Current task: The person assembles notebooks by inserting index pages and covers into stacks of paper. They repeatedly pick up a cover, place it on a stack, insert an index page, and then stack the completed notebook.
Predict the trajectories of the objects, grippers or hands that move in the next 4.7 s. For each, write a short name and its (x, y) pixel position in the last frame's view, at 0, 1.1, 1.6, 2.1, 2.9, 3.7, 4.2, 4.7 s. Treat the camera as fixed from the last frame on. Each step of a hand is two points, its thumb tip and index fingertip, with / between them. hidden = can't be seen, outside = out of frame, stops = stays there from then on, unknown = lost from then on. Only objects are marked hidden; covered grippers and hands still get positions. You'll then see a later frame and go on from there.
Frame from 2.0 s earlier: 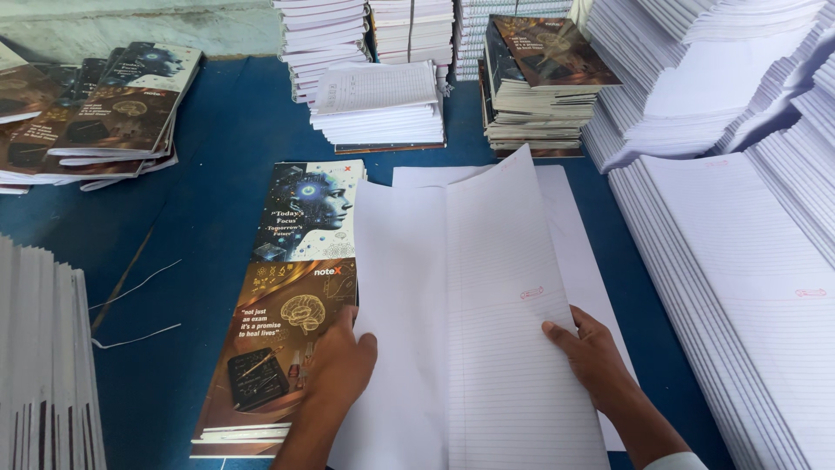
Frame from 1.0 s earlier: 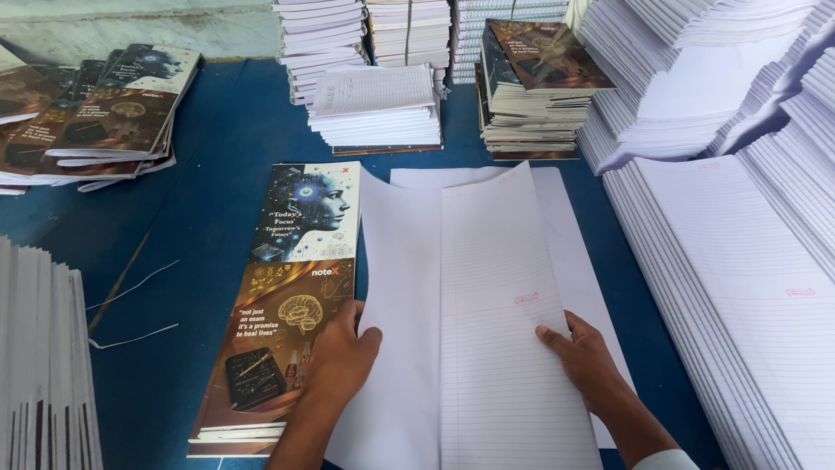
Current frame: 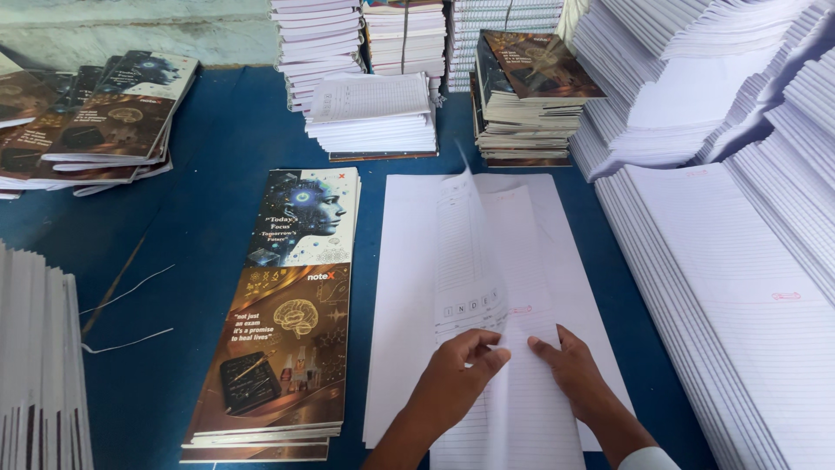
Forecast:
folded bundle of ruled pages: (528, 326) (545, 335) (553, 347) hidden hidden hidden hidden hidden
white index sheet: (470, 313) (496, 328) (488, 320) (499, 273) (498, 279) (497, 271) stops
left hand: (502, 355)/(497, 347) (450, 370)/(445, 351) (423, 334)/(434, 334) (424, 297)/(432, 293) (456, 331)/(453, 302) (419, 285)/(429, 292) stops
right hand: (532, 340)/(534, 338) (535, 341)/(528, 346) (527, 342)/(531, 334) (547, 328)/(539, 308) (543, 338)/(535, 326) stops

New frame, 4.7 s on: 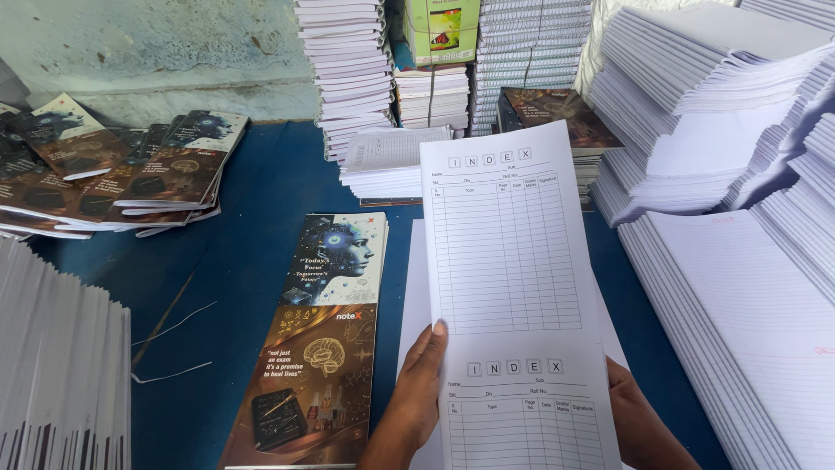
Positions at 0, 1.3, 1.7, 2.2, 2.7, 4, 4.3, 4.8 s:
white index sheet: (513, 313) (508, 319) (497, 322) (511, 322) (504, 319) (527, 344) (529, 344) (538, 345)
printed noteX notebook cover: (317, 336) (317, 336) (317, 336) (317, 336) (317, 336) (319, 334) (319, 330) (334, 330)
left hand: (439, 325)/(444, 332) (455, 331)/(466, 334) (462, 341)/(461, 331) (471, 352)/(472, 340) (465, 346)/(468, 334) (378, 387)/(336, 351) (354, 358)/(349, 361) (343, 331)/(343, 319)
right hand: (564, 375)/(551, 373) (556, 385)/(545, 375) (551, 388)/(539, 381) (621, 334)/(566, 345) (547, 370)/(551, 361) (557, 372)/(566, 366) (559, 373)/(568, 365) (568, 367)/(578, 365)

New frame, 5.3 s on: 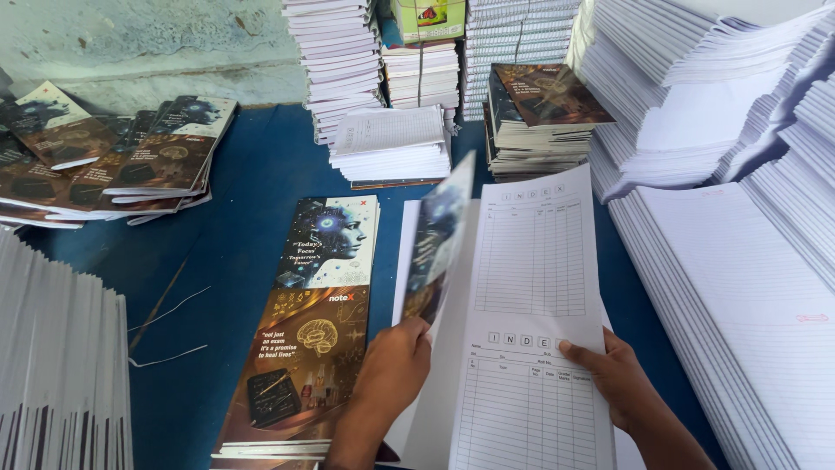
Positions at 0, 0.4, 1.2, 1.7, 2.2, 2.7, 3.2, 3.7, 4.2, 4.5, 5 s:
white index sheet: (534, 326) (548, 335) (576, 306) hidden hidden hidden hidden hidden hidden hidden hidden
printed noteX notebook cover: (424, 307) (467, 314) (489, 326) (513, 310) (509, 307) (503, 303) (504, 305) (505, 303) (508, 303) (505, 307) (501, 312)
left hand: (427, 334)/(425, 337) (476, 365)/(469, 367) (422, 324)/(432, 326) (431, 328)/(446, 311) (428, 311)/(444, 306) (422, 309)/(443, 302) (421, 309)/(444, 302) (421, 308)/(443, 302) (436, 309)/(452, 305) (456, 327)/(449, 302) (459, 325)/(451, 297)
right hand: (562, 342)/(573, 339) (569, 342)/(581, 337) (559, 349)/(555, 340) (560, 349)/(550, 335) (564, 348)/(550, 342) (560, 355)/(550, 353) (563, 356)/(552, 351) (563, 355)/(551, 349) (567, 357)/(557, 342) (598, 338)/(580, 340) (616, 304)/(570, 308)

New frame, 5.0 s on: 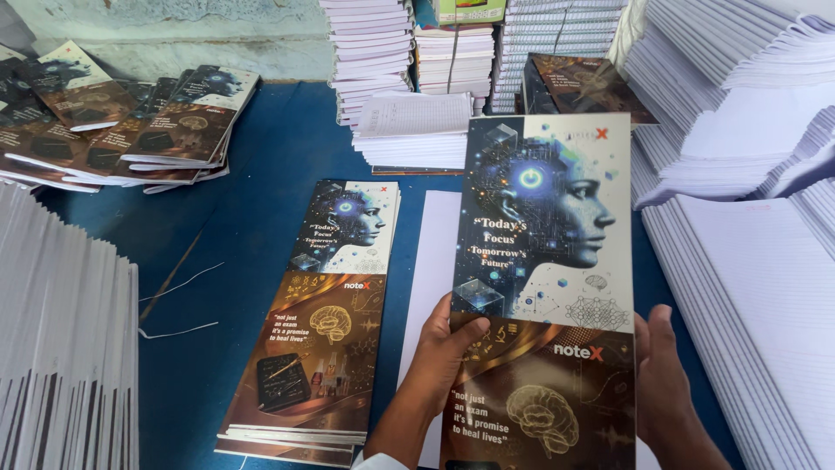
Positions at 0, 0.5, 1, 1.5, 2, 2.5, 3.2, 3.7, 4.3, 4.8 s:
printed noteX notebook cover: (544, 313) (548, 319) (587, 322) (577, 305) (330, 252) outside outside outside outside outside
left hand: (489, 322)/(479, 292) (494, 326)/(487, 298) (518, 370)/(509, 341) (501, 346)/(497, 308) (163, 339)/(177, 276) outside outside outside outside outside
right hand: (657, 312)/(602, 311) (596, 326)/(596, 306) (639, 321)/(640, 305) (646, 292)/(643, 273) (411, 216)/(412, 189) outside outside outside outside outside

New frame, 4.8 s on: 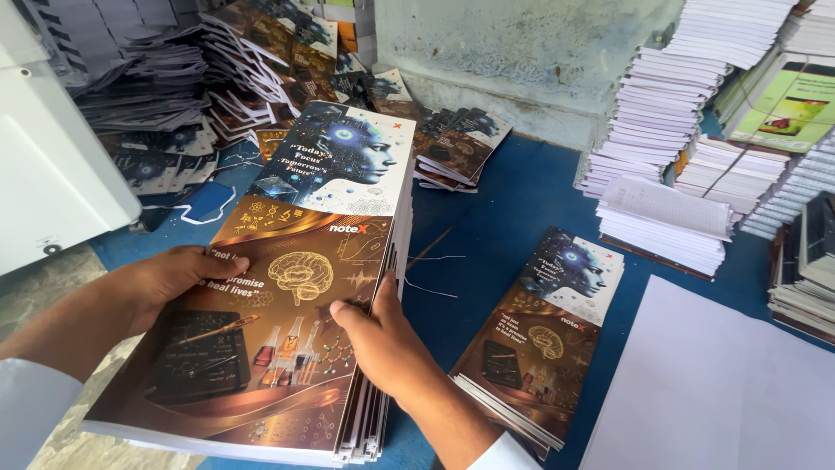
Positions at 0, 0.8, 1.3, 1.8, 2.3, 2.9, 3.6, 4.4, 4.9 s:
printed noteX notebook cover: (290, 258) (335, 236) (335, 236) (335, 236) (335, 236) hidden hidden hidden hidden
white index sheet: (724, 398) (724, 398) (724, 398) (724, 398) (724, 398) (724, 398) (765, 454) (775, 459) (774, 459)
left hand: (245, 264)/(250, 275) (492, 216)/(459, 144) (708, 315)/(675, 256) (753, 397)/(719, 342) (662, 451)/(642, 437) (649, 460)/(633, 455) (666, 459)/(642, 443) outside outside
right hand: (339, 307)/(365, 270) (562, 295)/(561, 275) (789, 380)/(755, 361) outside/(825, 469) outside outside outside outside outside

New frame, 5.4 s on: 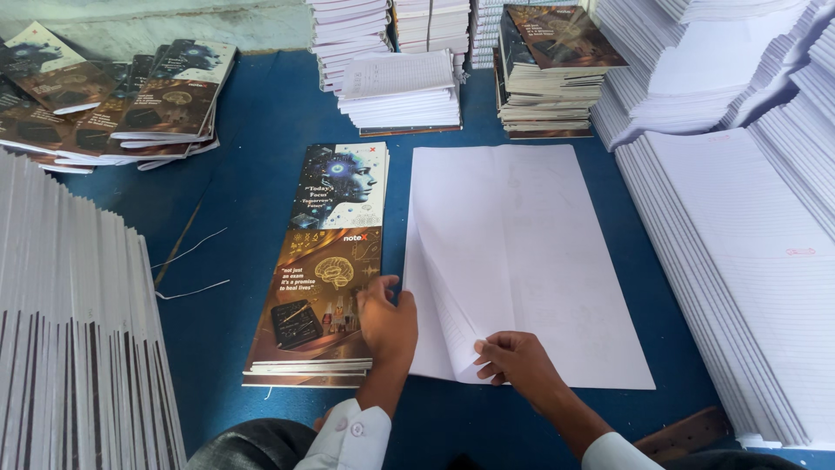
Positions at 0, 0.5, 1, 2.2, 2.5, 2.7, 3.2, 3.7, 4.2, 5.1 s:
white index sheet: (513, 257) (519, 254) (518, 255) (494, 275) (495, 274) (497, 276) (498, 277) (498, 272) (498, 269) (458, 267)
folded bundle of ruled pages: (763, 256) (763, 256) (763, 256) (763, 256) (769, 252) (776, 254) (756, 271) (757, 271) (759, 267) (538, 264)
left hand: (405, 295)/(392, 281) (450, 289)/(434, 287) (451, 282)/(429, 286) (412, 296)/(394, 276) (413, 296)/(396, 271) (411, 295)/(397, 265) (414, 294)/(399, 266) (419, 289)/(402, 260) (422, 272)/(411, 233) (431, 280)/(426, 246)
right hand: (478, 343)/(480, 357) (489, 325)/(487, 342) (449, 368)/(447, 367) (706, 281)/(729, 260) (738, 299)/(759, 281) (741, 295)/(763, 280) (753, 300)/(809, 312) (785, 300)/(825, 325) (803, 267)/(805, 265) (568, 278)/(567, 277)

